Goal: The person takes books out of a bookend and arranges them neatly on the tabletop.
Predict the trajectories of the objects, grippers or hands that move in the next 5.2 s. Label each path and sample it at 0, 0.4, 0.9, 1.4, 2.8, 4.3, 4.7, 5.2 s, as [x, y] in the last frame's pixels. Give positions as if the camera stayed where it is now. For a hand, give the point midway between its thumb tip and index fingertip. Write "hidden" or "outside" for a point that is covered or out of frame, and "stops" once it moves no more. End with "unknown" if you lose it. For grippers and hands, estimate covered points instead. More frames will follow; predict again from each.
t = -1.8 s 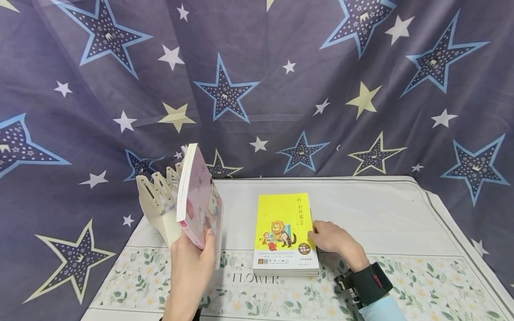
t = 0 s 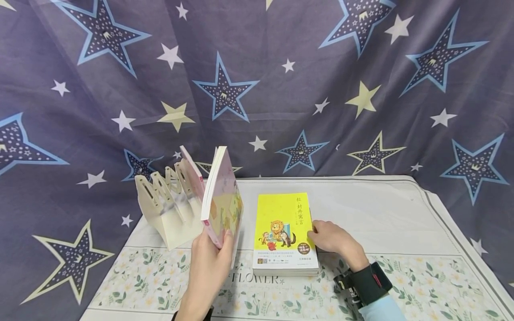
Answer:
pink book with storybook characters on the cover: [224, 206] [228, 206] [233, 209] [234, 211] [239, 213] [246, 215] [247, 215] [251, 215]
left hand: [218, 222] [221, 221] [223, 220] [225, 218] [228, 217] [230, 210] stops
right hand: [297, 232] [297, 231] [298, 232] [300, 224] [269, 206] [259, 203] [263, 206] [269, 209]

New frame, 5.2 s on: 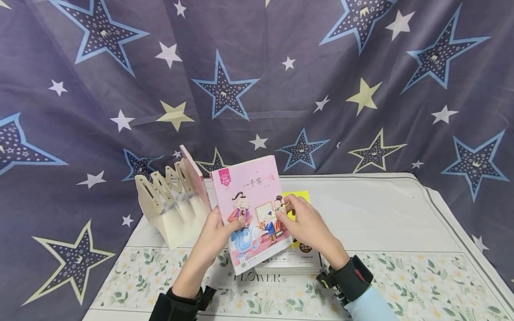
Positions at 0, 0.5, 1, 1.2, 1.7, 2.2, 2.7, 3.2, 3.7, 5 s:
pink book with storybook characters on the cover: [252, 214] [257, 215] [262, 216] [263, 216] [266, 215] [268, 215] [272, 215] [275, 215] [278, 216] [285, 221]
left hand: [235, 209] [236, 205] [234, 205] [234, 206] [234, 208] [235, 209] [236, 209] [240, 208] [243, 208] [249, 215]
right hand: [270, 208] [275, 211] [279, 214] [279, 214] [281, 214] [284, 213] [286, 214] [290, 215] [293, 216] [301, 222]

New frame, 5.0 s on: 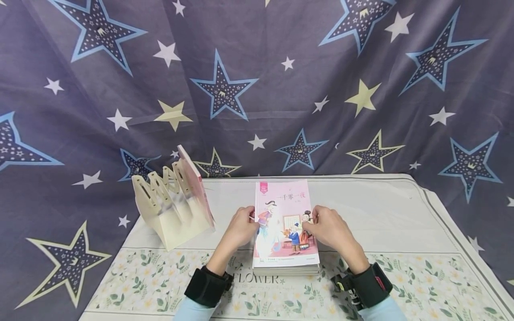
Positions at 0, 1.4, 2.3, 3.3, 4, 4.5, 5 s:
left hand: [248, 216] [251, 218] [236, 224] [197, 199] [193, 197] stops

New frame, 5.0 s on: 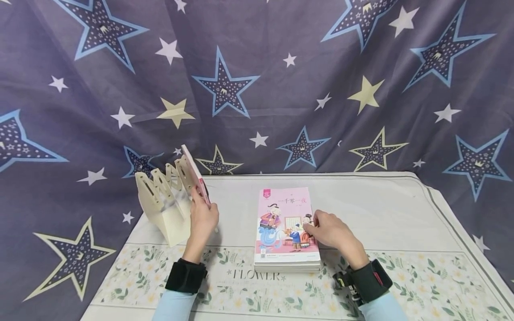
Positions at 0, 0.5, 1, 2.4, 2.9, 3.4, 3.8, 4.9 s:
left hand: [194, 194] [193, 195] [193, 196] [190, 195] [189, 196] [188, 198] stops

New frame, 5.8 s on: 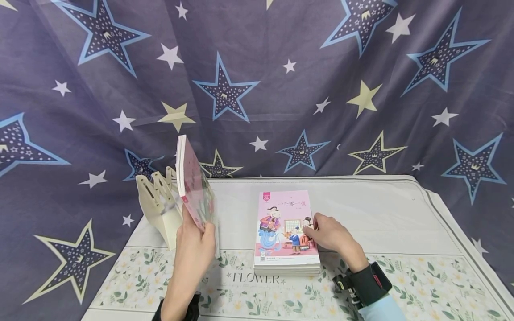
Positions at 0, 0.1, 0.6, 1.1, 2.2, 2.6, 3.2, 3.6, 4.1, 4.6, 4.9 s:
pink book with a red crab on the cover: [197, 191] [198, 192] [208, 196] [217, 198] [236, 202] [243, 204] [250, 205] [254, 206] [258, 208] [261, 214] [262, 216]
left hand: [192, 206] [193, 206] [203, 209] [212, 212] [230, 214] [234, 215] [240, 214] [243, 213] [248, 216] [251, 219] [251, 219]
right hand: [299, 229] [299, 229] [298, 229] [299, 229] [298, 229] [299, 229] [300, 217] [289, 203] [273, 202] [270, 202] [270, 206]

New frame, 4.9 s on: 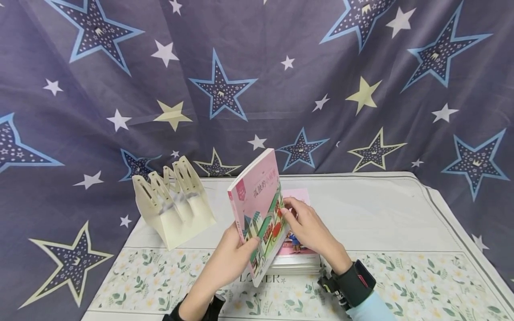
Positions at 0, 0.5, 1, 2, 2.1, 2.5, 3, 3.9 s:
pink book with a red crab on the cover: [261, 216] [263, 215] [260, 215] [262, 212] [263, 211] [266, 211] [269, 210] [275, 213]
left hand: [250, 220] [244, 214] [238, 212] [237, 206] [237, 205] [238, 204] stops
right hand: [269, 206] [273, 209] [275, 212] [282, 214] [283, 214] [287, 215] [290, 216] [297, 218]

